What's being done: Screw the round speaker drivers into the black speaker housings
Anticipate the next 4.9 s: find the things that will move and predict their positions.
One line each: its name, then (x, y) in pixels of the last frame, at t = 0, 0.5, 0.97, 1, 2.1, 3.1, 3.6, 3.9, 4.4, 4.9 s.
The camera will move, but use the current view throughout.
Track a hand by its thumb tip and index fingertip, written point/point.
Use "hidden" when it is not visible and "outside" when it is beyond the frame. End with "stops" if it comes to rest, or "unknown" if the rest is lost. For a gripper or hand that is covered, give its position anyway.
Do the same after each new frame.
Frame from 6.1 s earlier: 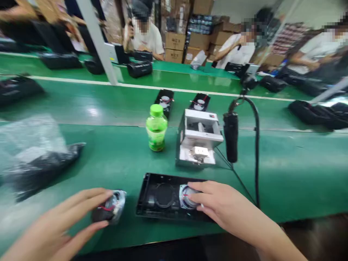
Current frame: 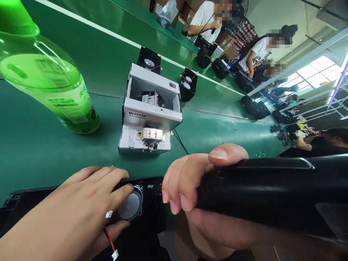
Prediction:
black electric screwdriver: hidden (235, 174) (232, 196) (233, 197) hidden hidden hidden hidden hidden hidden
left hand: (114, 210)/(129, 197) (117, 206)/(130, 197) (113, 212)/(129, 198) (113, 214)/(129, 199) (117, 210)/(134, 195) (117, 206)/(133, 195) (117, 200)/(130, 191) (119, 205)/(131, 193) (114, 210)/(126, 199) (119, 212)/(131, 197)

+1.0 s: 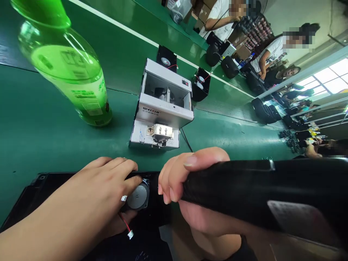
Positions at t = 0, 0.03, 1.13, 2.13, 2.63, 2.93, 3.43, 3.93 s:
black electric screwdriver: (256, 194) (256, 195) hidden hidden hidden hidden outside hidden
left hand: (120, 202)/(135, 191) (121, 204)/(136, 191) (124, 201)/(141, 189) (125, 196)/(140, 188) (126, 191)/(138, 184) (128, 196)/(138, 186) (122, 200)/(133, 191) (126, 202)/(137, 190)
right hand: (249, 187)/(196, 168) (255, 195)/(194, 170) unknown

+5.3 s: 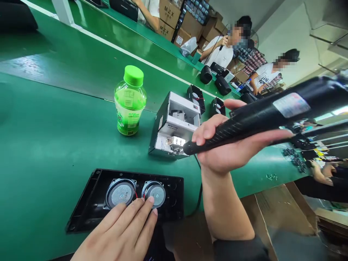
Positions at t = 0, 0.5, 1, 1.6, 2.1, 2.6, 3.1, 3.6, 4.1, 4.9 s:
black electric screwdriver: (258, 117) (216, 173) (198, 170) (192, 165) (193, 153) (186, 138) (187, 154) (189, 154) (186, 155) (188, 153)
right hand: (330, 113)/(221, 106) (290, 189)/(197, 153) (245, 158)/(180, 152) (217, 145)/(179, 150) (228, 137)/(181, 139) (216, 114)/(177, 128) (218, 147)/(180, 142) (225, 149)/(181, 142) (220, 145)/(180, 141) (219, 146)/(184, 141)

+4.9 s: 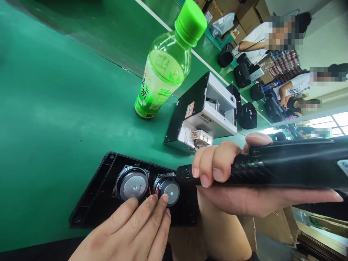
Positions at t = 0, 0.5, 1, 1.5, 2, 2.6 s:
black electric screwdriver: (272, 165) (275, 178) (273, 181) (274, 182) (274, 181) (267, 162)
left hand: (153, 235)/(167, 215) (153, 234)/(169, 213) (155, 234)/(168, 215) (155, 237)/(168, 216) (154, 235)/(167, 215) (156, 242)/(171, 214)

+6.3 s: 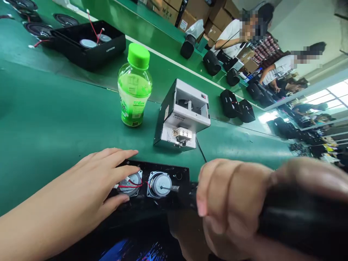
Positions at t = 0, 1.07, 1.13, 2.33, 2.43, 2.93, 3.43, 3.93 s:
black electric screwdriver: hidden (210, 251) outside hidden hidden (304, 103) (283, 145) (236, 134)
left hand: (125, 180)/(135, 171) (125, 190)/(137, 180) (124, 190)/(137, 180) (119, 186)/(138, 176) (117, 184)/(137, 176) (118, 185)/(131, 171) (117, 184)/(133, 174) (119, 187)/(133, 177)

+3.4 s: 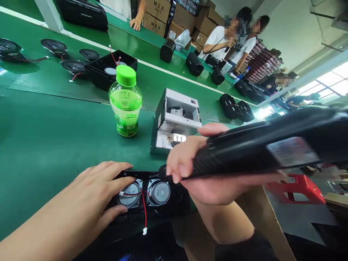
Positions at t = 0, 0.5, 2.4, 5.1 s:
black electric screwdriver: (250, 149) (212, 141) (187, 188) hidden
left hand: (117, 195)/(132, 184) (119, 198)/(132, 187) (124, 199)/(134, 190) unknown

